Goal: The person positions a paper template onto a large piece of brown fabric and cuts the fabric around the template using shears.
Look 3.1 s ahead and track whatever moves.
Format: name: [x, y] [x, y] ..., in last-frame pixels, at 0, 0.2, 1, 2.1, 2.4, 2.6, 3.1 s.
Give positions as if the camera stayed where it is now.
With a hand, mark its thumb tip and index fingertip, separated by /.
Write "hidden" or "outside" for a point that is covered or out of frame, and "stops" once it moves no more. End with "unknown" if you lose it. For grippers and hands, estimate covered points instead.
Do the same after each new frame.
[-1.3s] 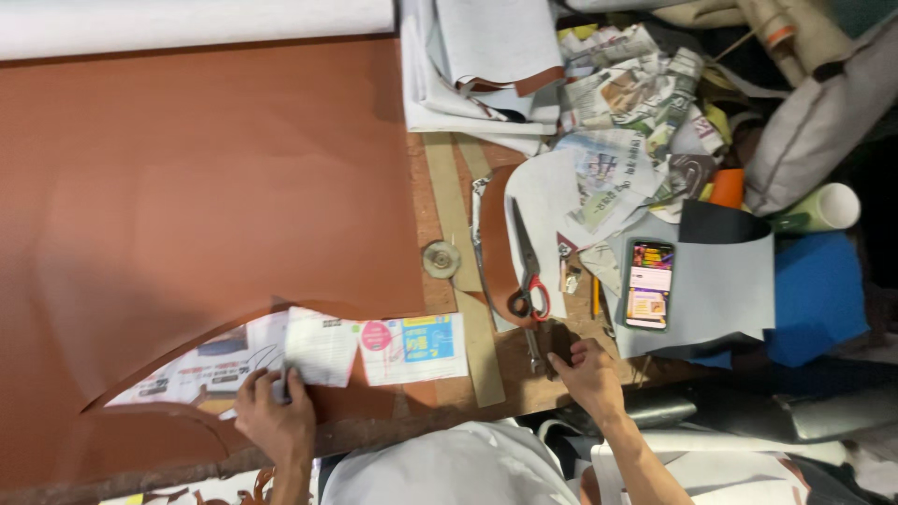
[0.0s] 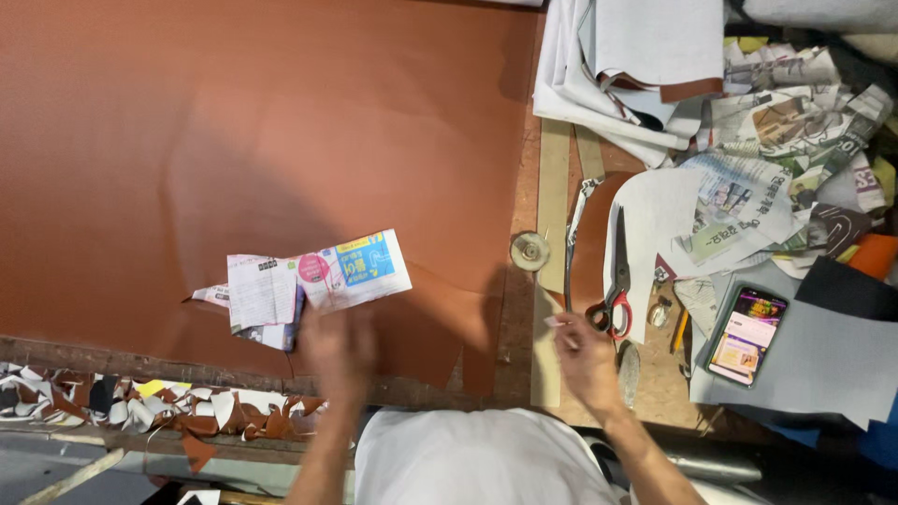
newspaper template: [309, 285] [309, 285] [309, 285] [309, 285] [309, 285] [311, 287] [338, 279]
thin white marking pen: [560, 328] [492, 349] [423, 328] [492, 326] [543, 319] hidden hidden
left hand: [365, 322]/[345, 299] [471, 361]/[465, 311] [422, 350]/[420, 288] [421, 352]/[423, 287] [423, 344]/[418, 292] [362, 319]/[336, 283] [265, 302]/[229, 277]
right hand: [557, 335]/[556, 324] [495, 355]/[489, 339] [431, 331]/[425, 322] [498, 334]/[489, 316] [540, 339]/[539, 322] [561, 344]/[570, 325] [577, 364]/[591, 349]

